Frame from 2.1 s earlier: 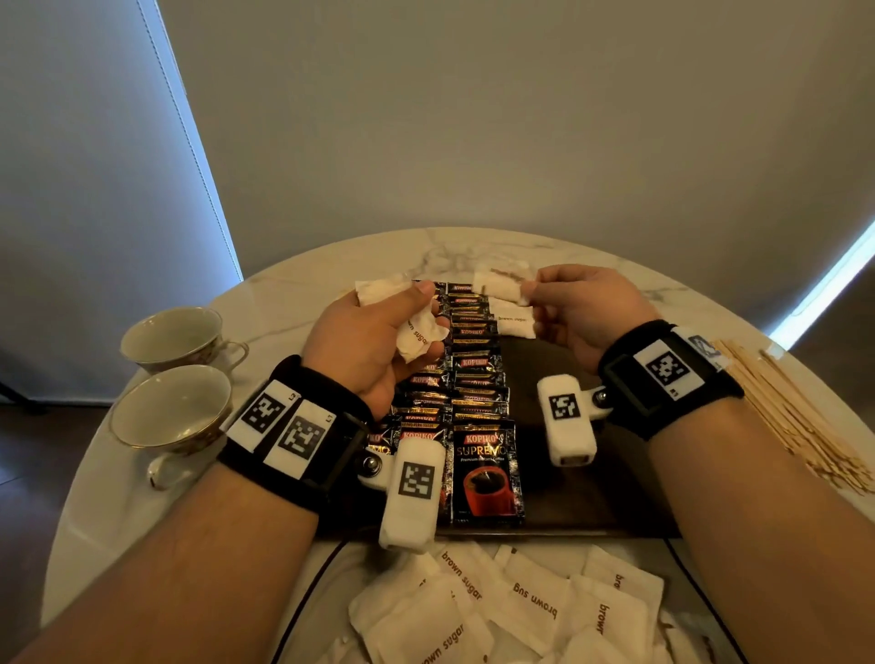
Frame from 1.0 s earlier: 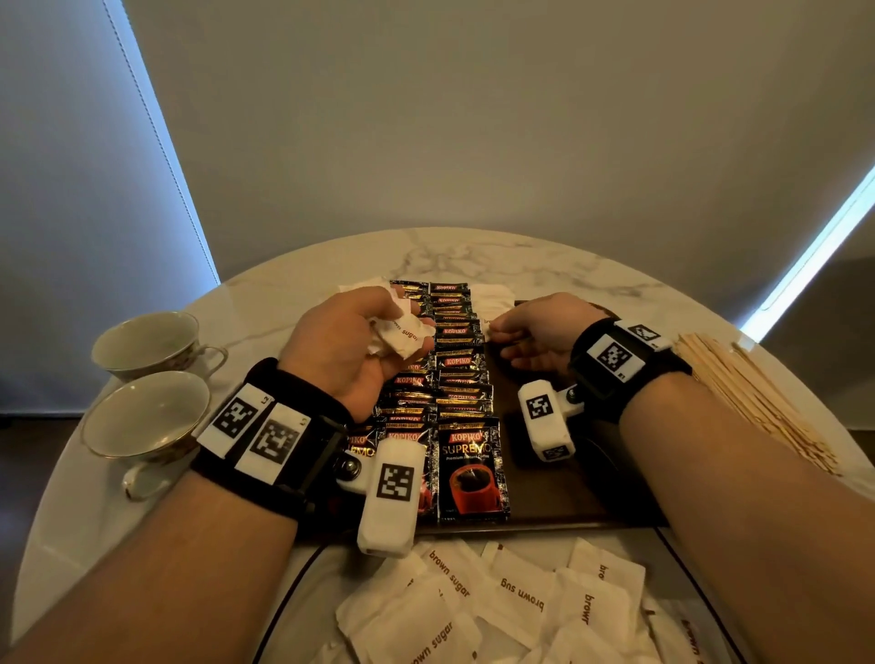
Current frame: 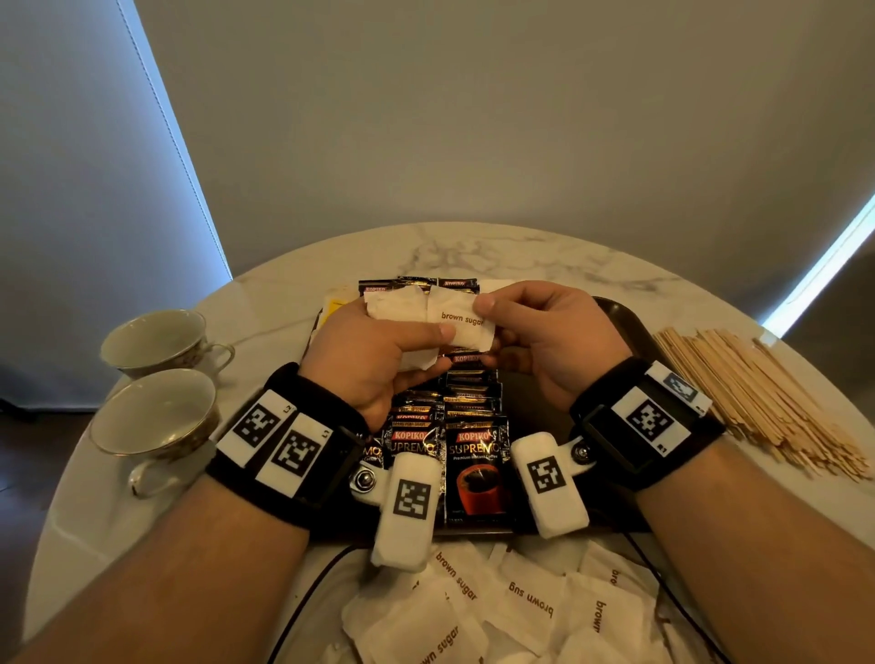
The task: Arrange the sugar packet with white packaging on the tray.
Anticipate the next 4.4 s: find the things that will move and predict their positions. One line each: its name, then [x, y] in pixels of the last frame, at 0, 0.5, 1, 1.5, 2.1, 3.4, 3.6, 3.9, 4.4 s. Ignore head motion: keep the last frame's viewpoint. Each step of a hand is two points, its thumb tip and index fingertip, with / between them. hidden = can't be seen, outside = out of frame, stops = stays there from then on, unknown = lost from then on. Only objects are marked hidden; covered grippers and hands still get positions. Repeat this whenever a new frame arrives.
white sugar packet: [461, 319] [462, 311] [515, 327] [510, 326] [500, 329] hidden hidden [505, 333] hidden
white sugar packet: hidden hidden hidden hidden hidden [464, 329] [472, 328] [501, 291] [515, 331]
left hand: [452, 326]/[438, 297] [434, 289]/[426, 292] [422, 286]/[418, 288] [421, 287]/[416, 288] [414, 317]/[416, 303] [442, 306]/[430, 300] [449, 308]/[443, 302] [442, 304]/[441, 302] [436, 300]/[433, 296]
right hand: [479, 303]/[478, 312] [486, 309]/[487, 302] [539, 326]/[532, 321] [532, 325]/[529, 325] [515, 327]/[501, 332] [484, 355]/[484, 342] [484, 346]/[481, 333] [517, 311]/[527, 302] [537, 345]/[534, 339]

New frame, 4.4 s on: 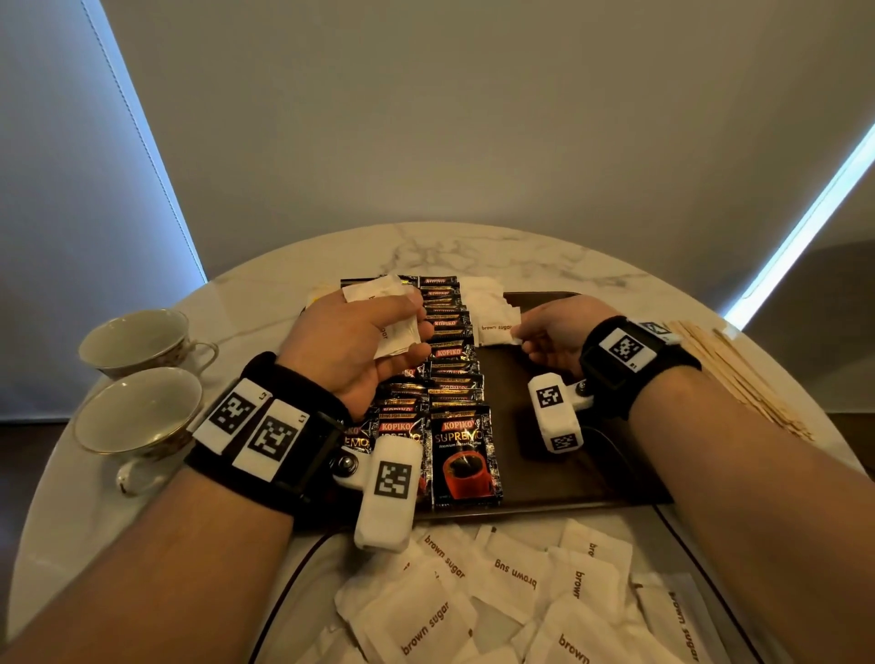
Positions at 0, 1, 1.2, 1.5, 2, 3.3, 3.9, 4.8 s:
bunch of white sugar packets: [390, 314] [397, 322] [406, 323] [424, 331] [405, 340] [392, 330] stops
white sugar packet: hidden hidden hidden [442, 320] [457, 316] [496, 337] stops
left hand: [420, 295]/[417, 291] [400, 317]/[410, 295] [403, 337]/[419, 298] [451, 344]/[442, 299] [436, 299]/[426, 299] [417, 300]/[414, 300] [409, 294]/[408, 297] [404, 294]/[407, 297]
right hand: [516, 338]/[514, 333] [496, 339]/[493, 341] [499, 329]/[491, 330] [468, 288]/[457, 298] [445, 301]/[440, 307] [521, 338]/[516, 334] [522, 294]/[518, 295] [527, 278]/[519, 287]

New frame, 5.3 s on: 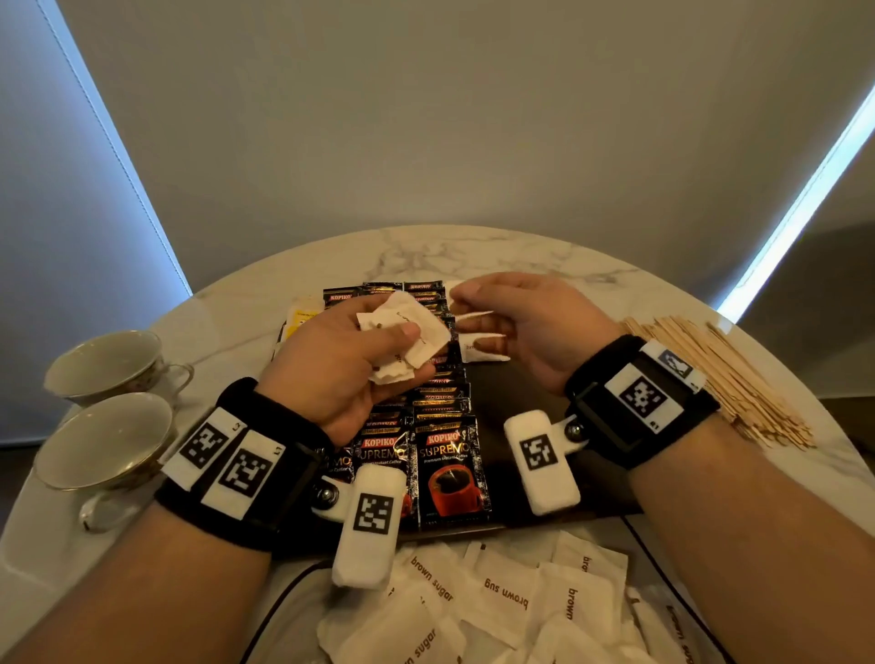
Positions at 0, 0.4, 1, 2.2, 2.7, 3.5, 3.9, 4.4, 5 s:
bunch of white sugar packets: [396, 340] [391, 359] [375, 357] [392, 342] [388, 387] hidden hidden hidden hidden
white sugar packet: [421, 326] [445, 329] [472, 309] [486, 360] [486, 360] [486, 360] hidden hidden hidden
white sugar packet: hidden hidden hidden [408, 329] [436, 330] [487, 332] [488, 358] [485, 366] [485, 366]
white sugar packet: hidden hidden hidden hidden hidden [382, 366] [375, 351] [383, 347] [434, 328]
left hand: [411, 326]/[406, 300] [427, 334]/[424, 328] [395, 303]/[404, 308] [402, 339]/[396, 290] [427, 352]/[413, 324] [385, 352]/[400, 316] [370, 351]/[375, 311] [378, 354]/[386, 313] [419, 351]/[435, 318]
right hand: [464, 290]/[454, 294] [459, 307]/[461, 309] [493, 316]/[490, 306] [478, 311]/[473, 317] [455, 315]/[457, 312] [513, 336]/[510, 327] [514, 363]/[509, 357] [492, 331]/[491, 337] [449, 330]/[447, 329]

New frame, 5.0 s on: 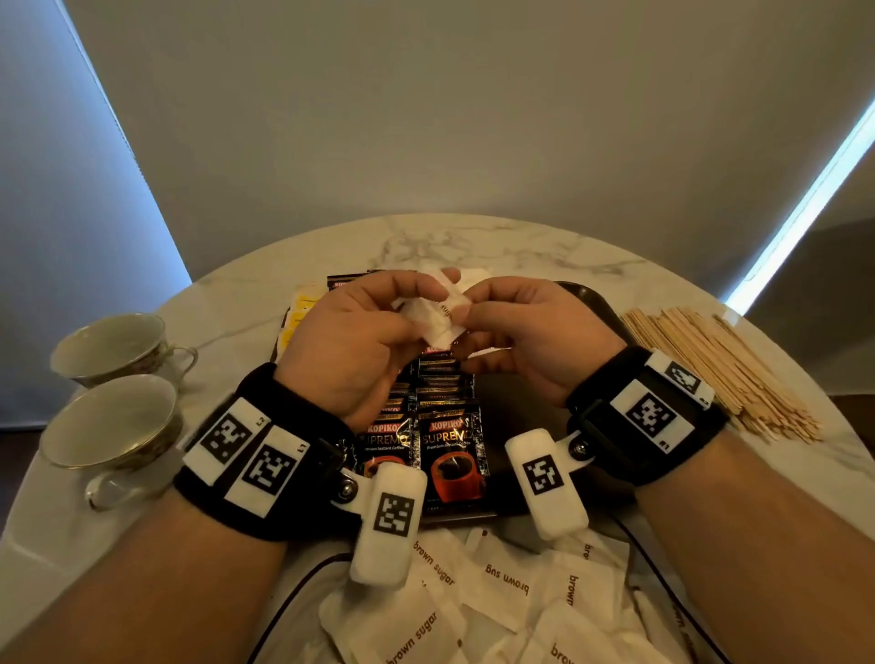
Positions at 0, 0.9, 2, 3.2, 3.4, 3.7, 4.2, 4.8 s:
white sugar packet: [439, 314] [444, 299] [500, 357] stops
handful of white sugar packets: hidden hidden hidden hidden hidden outside outside [305, 563]
left hand: [423, 337]/[440, 304] [415, 316]/[424, 269] [388, 311]/[402, 274] [384, 312]/[398, 277] [382, 308]/[396, 271] [382, 357]/[406, 347] outside/[327, 651] [327, 657]/[335, 592]
right hand: [454, 317]/[452, 316] [472, 308]/[456, 277] [527, 352]/[496, 351] [517, 329]/[500, 332] [512, 333]/[489, 336] [424, 382]/[421, 378] outside/[333, 622] outside/[348, 577]

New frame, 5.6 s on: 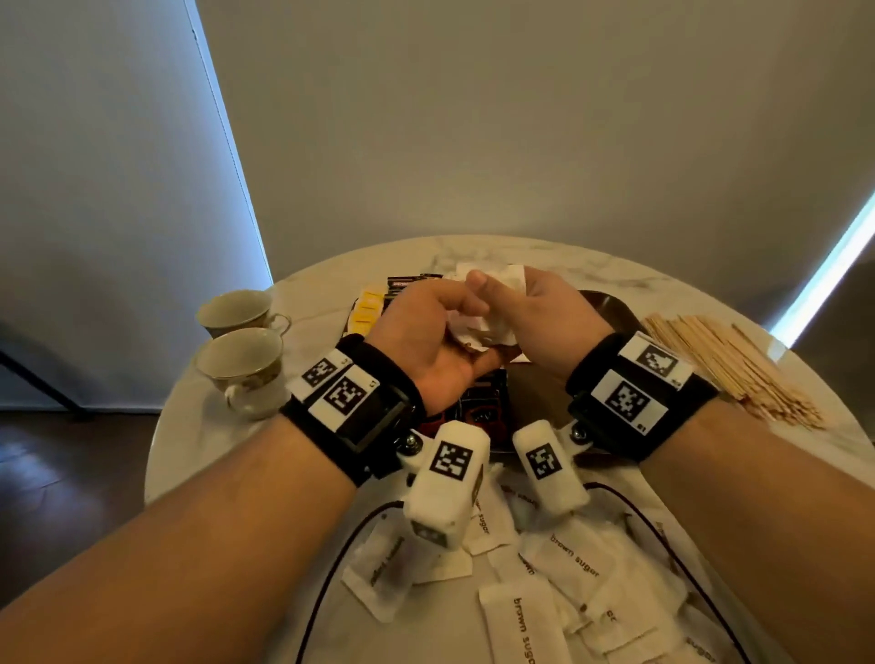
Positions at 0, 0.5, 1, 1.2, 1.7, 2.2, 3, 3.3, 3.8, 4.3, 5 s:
handful of white sugar packets: [483, 309] [472, 315] [475, 329] [475, 324] [478, 343] [464, 328] [435, 308] [437, 309] [440, 313] [473, 336] [465, 343]
white sugar packet: hidden hidden hidden hidden [491, 294] [505, 316] [531, 350] [529, 349] [524, 356] stops
white sugar packet: hidden hidden hidden hidden hidden hidden hidden hidden hidden [485, 319] [527, 317]
left hand: [481, 323]/[504, 295] [490, 307]/[489, 290] [494, 341]/[497, 296] [491, 331]/[493, 292] [500, 348]/[506, 317] [501, 312]/[486, 302] [466, 310]/[443, 285] [464, 311]/[443, 285] [460, 308]/[446, 286] [493, 339]/[488, 305] [492, 318]/[479, 314]
right hand: [474, 268]/[475, 298] [496, 300]/[503, 299] [504, 309]/[504, 314] [506, 307]/[508, 311] [512, 295]/[520, 295] [500, 306]/[505, 297] [550, 350]/[546, 345] [558, 357]/[548, 348] [549, 327]/[549, 326] [501, 312]/[499, 321] [526, 289]/[518, 294]

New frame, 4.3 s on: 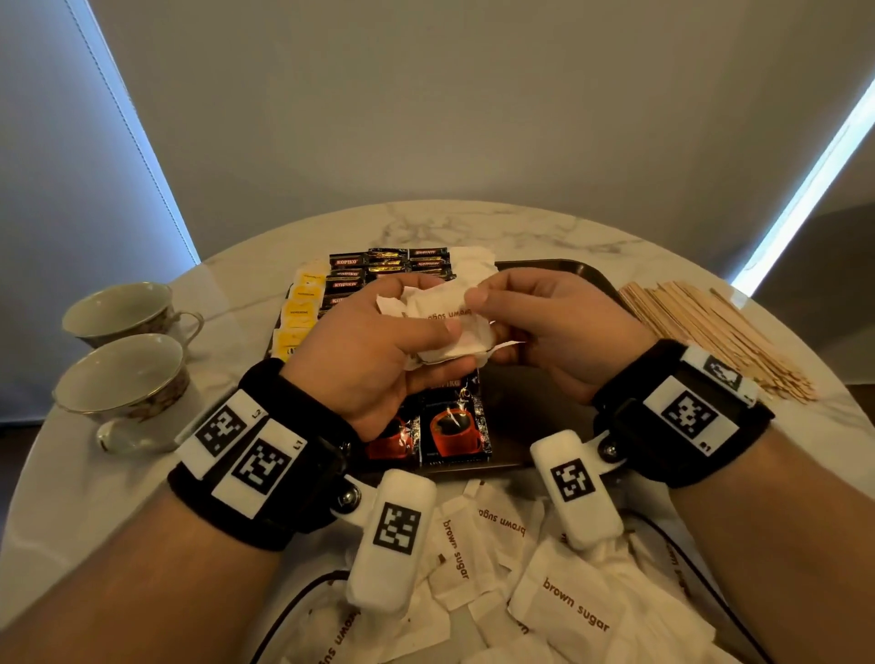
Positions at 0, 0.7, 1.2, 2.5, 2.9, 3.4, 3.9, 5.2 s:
handful of white sugar packets: [435, 326] [426, 335] [419, 318] [399, 312] [427, 333] [422, 328] [404, 293] [379, 290]
white sugar packet: [448, 304] [500, 299] [490, 333] [501, 354] [501, 354] [501, 354] [501, 354] hidden
white sugar packet: hidden hidden hidden hidden hidden [468, 288] [462, 308] [439, 301]
left hand: [460, 329]/[452, 286] [457, 303]/[441, 298] [466, 324]/[437, 282] [416, 293]/[403, 283] [424, 349]/[440, 305] [417, 335]/[435, 291] [446, 312]/[411, 272] [419, 284]/[392, 262]
right hand: [469, 294]/[466, 305] [497, 263]/[488, 269] [469, 311]/[458, 289] [540, 321]/[523, 311] [481, 284]/[476, 306] [480, 283]/[487, 277] [464, 293]/[471, 274] [477, 309]/[479, 299]

